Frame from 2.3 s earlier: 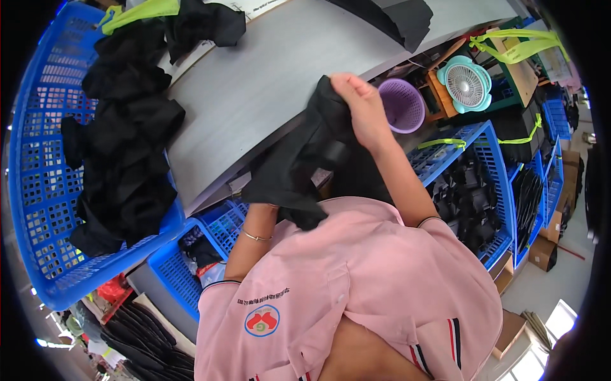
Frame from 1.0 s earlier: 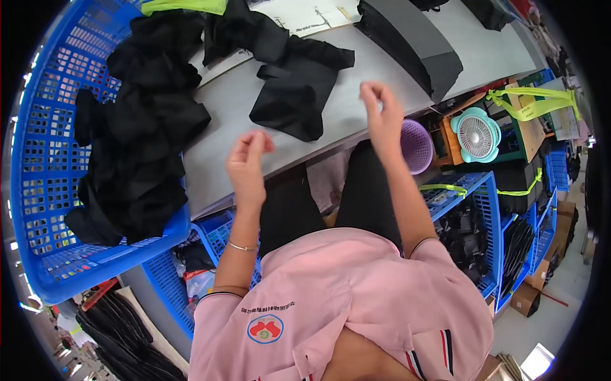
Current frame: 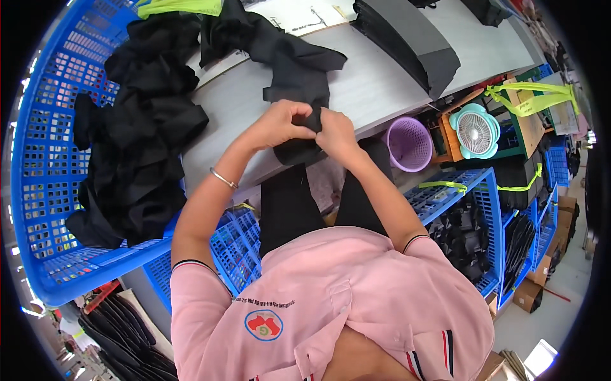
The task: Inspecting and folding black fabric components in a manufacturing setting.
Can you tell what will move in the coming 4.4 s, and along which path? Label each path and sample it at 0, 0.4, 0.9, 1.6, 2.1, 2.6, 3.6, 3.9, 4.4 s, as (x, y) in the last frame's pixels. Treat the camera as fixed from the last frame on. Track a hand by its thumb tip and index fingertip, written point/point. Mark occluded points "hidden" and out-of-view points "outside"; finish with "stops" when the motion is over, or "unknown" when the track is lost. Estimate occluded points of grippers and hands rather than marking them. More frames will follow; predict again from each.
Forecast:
black fabric pouch with loop: (301, 90) (313, 83) (319, 97) (310, 82) (310, 91) stops
dark gray padding sheet: (413, 33) (413, 33) (413, 33) (414, 25) (410, 76) (393, 180) (405, 201) (389, 202) (375, 198)
left hand: (309, 132)/(302, 127) (288, 109)/(290, 105) (290, 124)/(284, 98) (320, 90)/(316, 64) (355, 127)/(375, 132) (354, 162)/(390, 174) (374, 195)/(384, 160) (321, 171)/(340, 165) (307, 185)/(289, 184)
right hand: (318, 126)/(319, 116) (345, 113)/(351, 99) (369, 124)/(364, 112) (408, 47)/(414, 38) (402, 119)/(403, 105) (377, 203)/(378, 194) (385, 218)/(401, 189) (403, 213)/(412, 191) (411, 209)/(416, 189)

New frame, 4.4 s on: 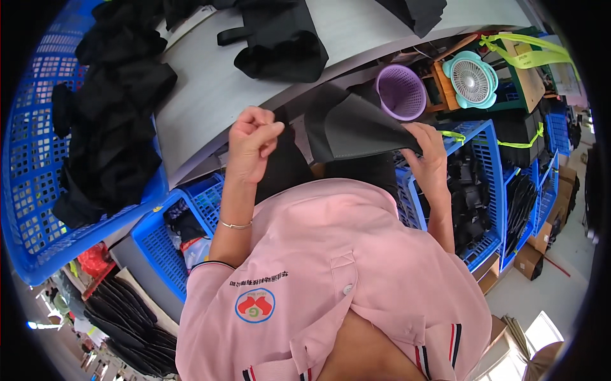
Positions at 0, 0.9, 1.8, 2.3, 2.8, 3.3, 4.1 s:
black fabric pouch with loop: (280, 36) (280, 36) (309, 15) (333, 37) (340, 37) (345, 42) (332, 41)
dark gray padding sheet: (353, 129) (317, 142) (330, 84) (337, 105) (344, 109) (344, 105) hidden
left hand: (281, 126)/(260, 126) (248, 108)/(263, 107) (312, 62)/(337, 33) (312, 114)/(304, 65) (322, 96)/(320, 57) (318, 101)/(332, 70) (308, 106)/(320, 78)
right hand: (403, 150)/(406, 127) (353, 164)/(353, 153) (334, 92)/(334, 71) (352, 46)/(338, 42) (352, 52)/(337, 44) (353, 53)/(343, 46) (346, 43)/(337, 35)

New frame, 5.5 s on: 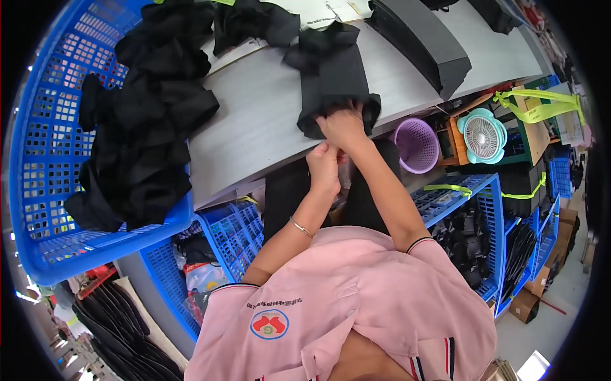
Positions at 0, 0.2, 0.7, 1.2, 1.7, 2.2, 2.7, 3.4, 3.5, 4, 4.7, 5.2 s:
black fabric pouch with loop: (332, 76) (333, 74) (335, 68) (330, 81) (334, 93) (332, 128) (348, 176) (350, 159) (352, 157) (345, 147) (331, 115) (328, 119)
left hand: (337, 136)/(342, 139) (337, 143)/(341, 146) (321, 111)/(315, 95) (310, 109)/(323, 88) (293, 113)/(285, 105) (324, 144)/(318, 128) (328, 183)/(324, 157) (321, 153)/(326, 145) (322, 154)/(330, 144) (340, 143)/(330, 129) (320, 116)/(303, 98) (319, 118)/(336, 103)
right hand: (313, 115)/(324, 106) (312, 113)/(324, 105) (318, 112)/(323, 104) (301, 124)/(306, 111) (316, 143)/(323, 132) (366, 184)/(364, 178) (370, 176)/(363, 167) (368, 156)/(365, 139) (372, 150)/(368, 132) (356, 139)/(355, 132) (344, 114)/(355, 117) (347, 116)/(364, 108)

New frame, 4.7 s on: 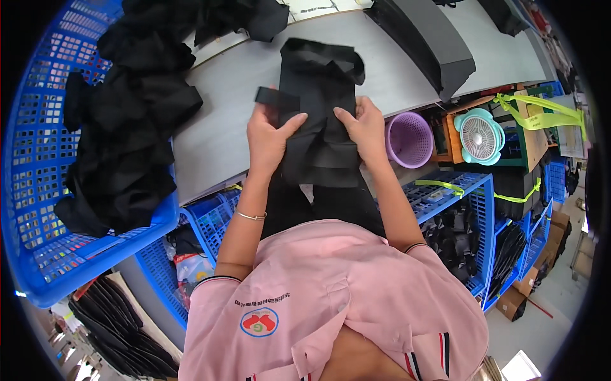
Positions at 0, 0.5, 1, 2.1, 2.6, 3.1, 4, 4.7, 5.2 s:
black fabric pouch with loop: (321, 112) (318, 115) (329, 115) (461, 210) hidden hidden hidden hidden hidden
black fabric pouch with loop: (261, 19) (261, 19) (261, 19) (261, 19) (261, 19) (262, 11) (299, 101) (346, 137) (295, 136)
left hand: (308, 115)/(291, 94) (309, 114)/(327, 98) (323, 110)/(329, 89) (271, 105)/(275, 97) (283, 111)/(284, 107) (277, 34)/(277, 26) (349, 174)/(355, 166) (321, 137)/(330, 138) (244, 57)/(253, 64)
right hand: (336, 111)/(346, 113) (339, 112)/(357, 104) (344, 174)/(341, 155) (441, 238)/(444, 238) (445, 210)/(447, 215) (385, 161)/(384, 154) (326, 121)/(316, 116) (327, 107)/(323, 89) (322, 217)/(327, 216)

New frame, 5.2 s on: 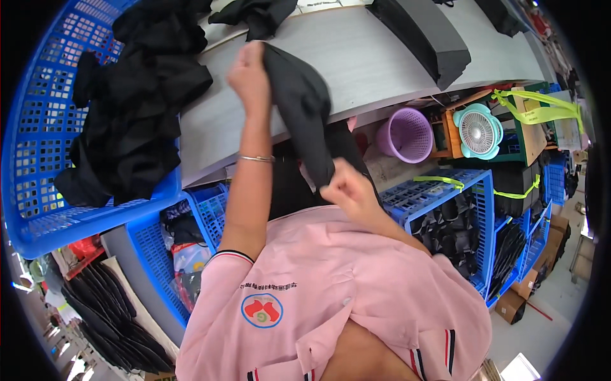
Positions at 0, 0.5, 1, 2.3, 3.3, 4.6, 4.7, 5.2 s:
black fabric pouch with loop: (301, 110) (333, 130) (346, 173) (316, 164) (311, 164) (313, 64) (317, 62) (325, 68)
left hand: (255, 41)/(263, 48) (334, 87)/(334, 87) (328, 155)/(342, 134) (345, 153)/(351, 123) (326, 156)/(328, 128) (285, 105)/(300, 95) (295, 107)/(304, 104) (303, 68)/(302, 66)
right hand: (325, 193)/(330, 193) (337, 94)/(345, 80) (277, 167)/(272, 165) (360, 92)/(350, 91) (348, 130)/(353, 119) (369, 47)/(368, 45) (380, 35)/(384, 29) (333, 85)/(328, 79)

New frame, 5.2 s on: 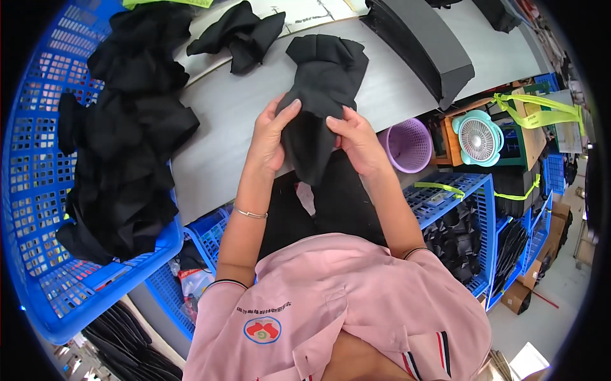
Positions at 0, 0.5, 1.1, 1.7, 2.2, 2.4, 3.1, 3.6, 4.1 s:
black fabric pouch with loop: (320, 100) (314, 85) (318, 79) (320, 77) (326, 85) stops
dark gray padding sheet: (432, 40) (432, 40) (432, 40) (432, 40) (428, 35) (430, 33) (401, 119) (377, 181) (348, 177)
left hand: (295, 102)/(294, 95) (289, 99)/(287, 85) (289, 102)/(284, 98) (286, 116)/(276, 94) (298, 124)/(272, 106) (372, 229)/(383, 213) (394, 349)/(400, 354) (364, 172)/(387, 181) (369, 209)/(375, 172)
right hand: (329, 120)/(323, 111) (359, 97)/(346, 96) (357, 99)/(362, 96) (353, 105)/(365, 81) (426, 46)/(432, 44) (432, 52)/(437, 52) (392, 156)/(399, 157) (381, 213)/(379, 202) (382, 230)/(385, 228)

